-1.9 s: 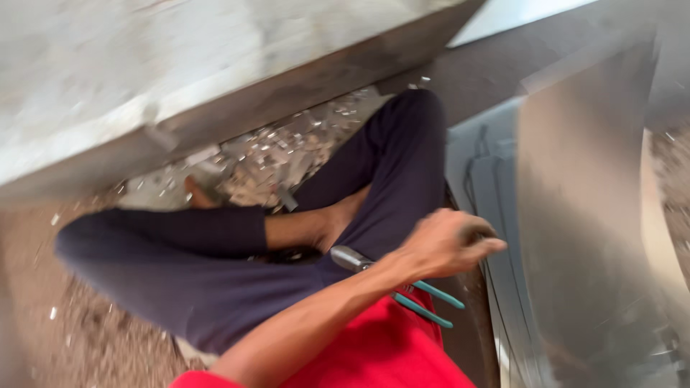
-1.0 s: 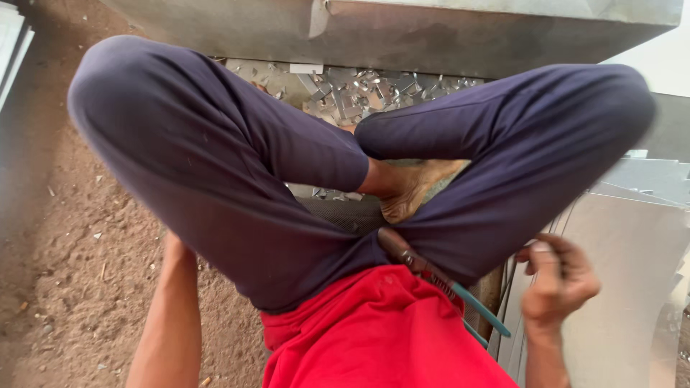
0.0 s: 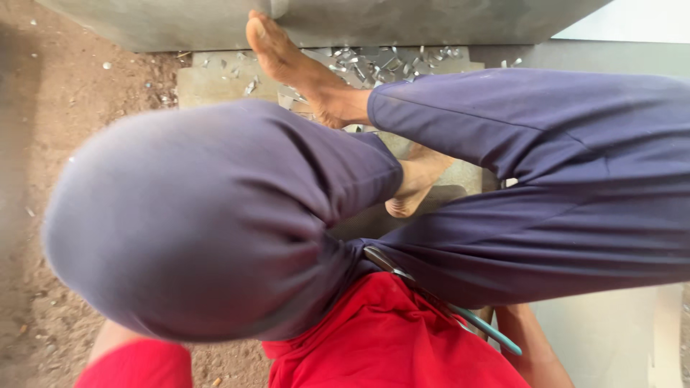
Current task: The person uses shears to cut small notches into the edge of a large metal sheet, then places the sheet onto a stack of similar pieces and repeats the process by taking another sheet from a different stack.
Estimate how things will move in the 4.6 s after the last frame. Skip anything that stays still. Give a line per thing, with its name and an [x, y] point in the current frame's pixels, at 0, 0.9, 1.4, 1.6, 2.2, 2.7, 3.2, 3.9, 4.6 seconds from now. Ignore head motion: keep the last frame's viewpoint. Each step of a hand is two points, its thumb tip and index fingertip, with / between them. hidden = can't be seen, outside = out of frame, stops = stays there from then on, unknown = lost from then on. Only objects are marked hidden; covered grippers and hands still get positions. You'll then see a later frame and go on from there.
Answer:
left hand: [215, 207]/[221, 209] [225, 209]/[227, 211] [218, 241]/[221, 241] [221, 244]/[224, 245] [131, 225]/[137, 219] [2, 181]/[8, 176] outside outside outside/[7, 257]
right hand: [489, 246]/[489, 246] [485, 251]/[490, 241] [321, 111]/[314, 89] [264, 92]/[252, 69] [247, 133]/[222, 110] [238, 120]/[223, 104] [310, 104]/[307, 98] [194, 149]/[223, 156] [191, 165]/[192, 148]

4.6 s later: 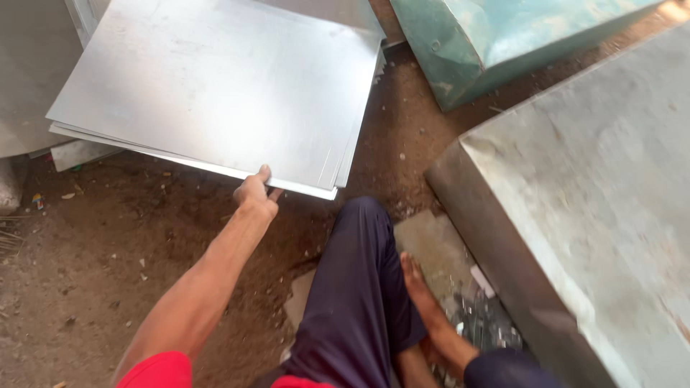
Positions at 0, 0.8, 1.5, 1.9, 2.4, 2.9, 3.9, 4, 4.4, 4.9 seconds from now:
rectangular metal sheet: [221, 86] [219, 106] [203, 114] [261, 136] [632, 334] [519, 246] stops
rectangular metal sheet: hidden hidden hidden hidden [317, 156] [317, 156] [175, 153] [174, 154] [201, 157] [507, 319]
left hand: [265, 167]/[267, 169] [262, 202]/[263, 206] [220, 224]/[228, 232] [181, 215]/[197, 213] [465, 312]/[457, 316] [566, 357]/[554, 338] [253, 246]/[275, 248] [254, 235]/[275, 250] [212, 251]/[231, 242] [330, 334]/[331, 335]
right hand: [388, 267]/[397, 253] [350, 276]/[380, 244] [329, 210]/[334, 212] [341, 246]/[347, 240] outside outside [304, 245]/[312, 229] [300, 249]/[323, 222] [299, 263]/[299, 245] outside

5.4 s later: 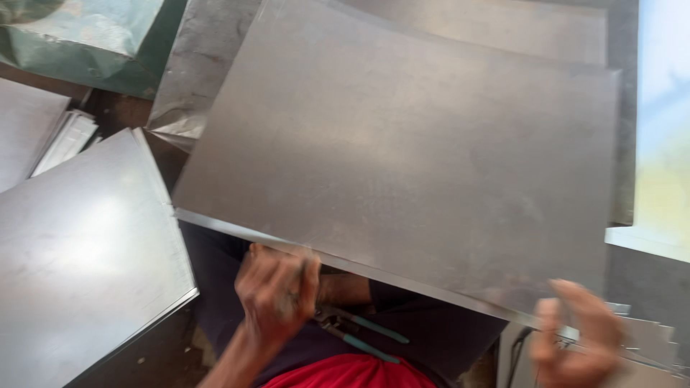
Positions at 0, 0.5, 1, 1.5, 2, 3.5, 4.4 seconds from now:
rectangular metal sheet: [404, 162] [310, 99] [310, 99] [310, 99] [310, 99] [310, 99] hidden
rectangular metal sheet: [81, 264] [81, 264] [81, 264] outside outside [426, 166] [371, 95]
rectangular metal sheet: hidden hidden hidden hidden hidden [110, 320] [37, 366]
left hand: [318, 229]/[307, 231] [310, 168]/[309, 166] [105, 349]/[116, 337] [100, 341]/[138, 325] [92, 345]/[123, 340] [392, 280]/[400, 298] outside
right hand: [551, 303]/[563, 288] [512, 224]/[507, 213] [163, 293]/[148, 274] [160, 307]/[147, 282] [141, 325]/[142, 291] [630, 332]/[635, 319] [227, 328]/[241, 300]

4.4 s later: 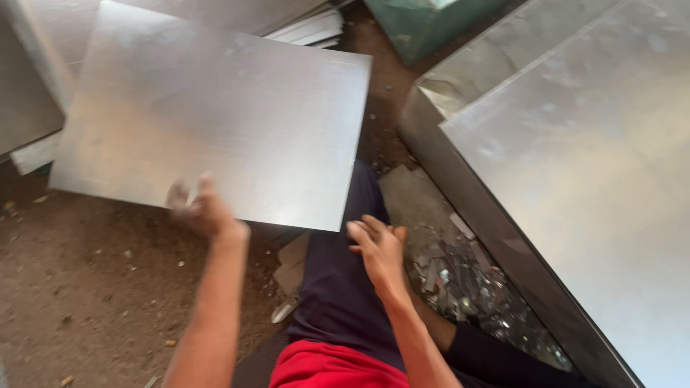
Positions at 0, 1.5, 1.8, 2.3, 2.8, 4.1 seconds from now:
rectangular metal sheet: [216, 13] [153, 5] outside outside outside [159, 215]
left hand: [210, 176]/[175, 178] [314, 1]/outside [315, 1]/outside [309, 9]/outside [287, 68]/[284, 62] [239, 271]/[240, 270]
right hand: [354, 223]/[364, 213] [345, 142]/[341, 130] [311, 127]/[310, 115] [311, 119]/[311, 116] [363, 121]/[360, 117] [369, 312]/[369, 285]

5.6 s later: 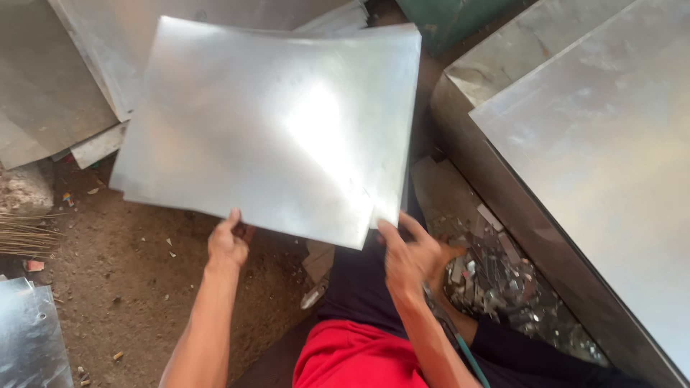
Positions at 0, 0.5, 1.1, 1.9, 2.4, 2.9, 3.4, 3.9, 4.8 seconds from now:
rectangular metal sheet: [270, 135] [280, 185] [649, 265] [636, 242] [636, 242] [636, 242] [636, 242] [636, 242] hidden
rectangular metal sheet: hidden [269, 148] [269, 148] [269, 148] [269, 148] [252, 161] [284, 197] [508, 239] [654, 205]
left hand: [236, 206]/[237, 207] [223, 271]/[232, 268] [381, 261]/[383, 253] [611, 259]/[583, 255] [346, 295]/[357, 294] [348, 256]/[368, 266] [261, 306]/[282, 301] [326, 280]/[338, 279] [635, 240]/[621, 233]
right hand: [382, 225]/[394, 214] [401, 275]/[423, 245] outside outside [411, 272]/[424, 249] [439, 267]/[441, 245] [386, 307]/[385, 287] outside outside

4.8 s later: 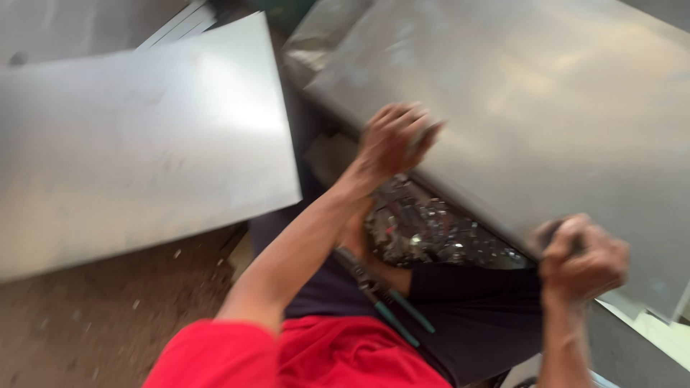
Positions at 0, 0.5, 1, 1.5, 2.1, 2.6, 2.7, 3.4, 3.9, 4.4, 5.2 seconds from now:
rectangular metal sheet: [135, 145] [103, 165] [86, 152] [195, 181] [500, 195] [494, 134] stops
stack of metal sheets: [81, 27] [81, 27] [81, 27] [81, 27] [81, 27] [81, 27] [81, 27] [22, 108] [29, 112] [60, 156] [11, 165]
left hand: [434, 130]/[425, 129] [163, 244]/[164, 256] [148, 188]/[150, 191] [152, 289]/[157, 290] [399, 228]/[397, 254] [411, 214]/[404, 213] [428, 194]/[410, 204] [199, 58]/[159, 17] [172, 81]/[167, 57] [192, 250]/[195, 231] [203, 198]/[177, 171]
right hand: [576, 233]/[571, 235] [275, 204]/[291, 187] [194, 117]/[197, 104] [308, 220]/[313, 212] [610, 374]/[629, 364] [538, 296]/[538, 294] [549, 280]/[547, 275] [442, 196]/[456, 189] [447, 186]/[461, 183] [462, 190]/[463, 177] [248, 244]/[243, 229]

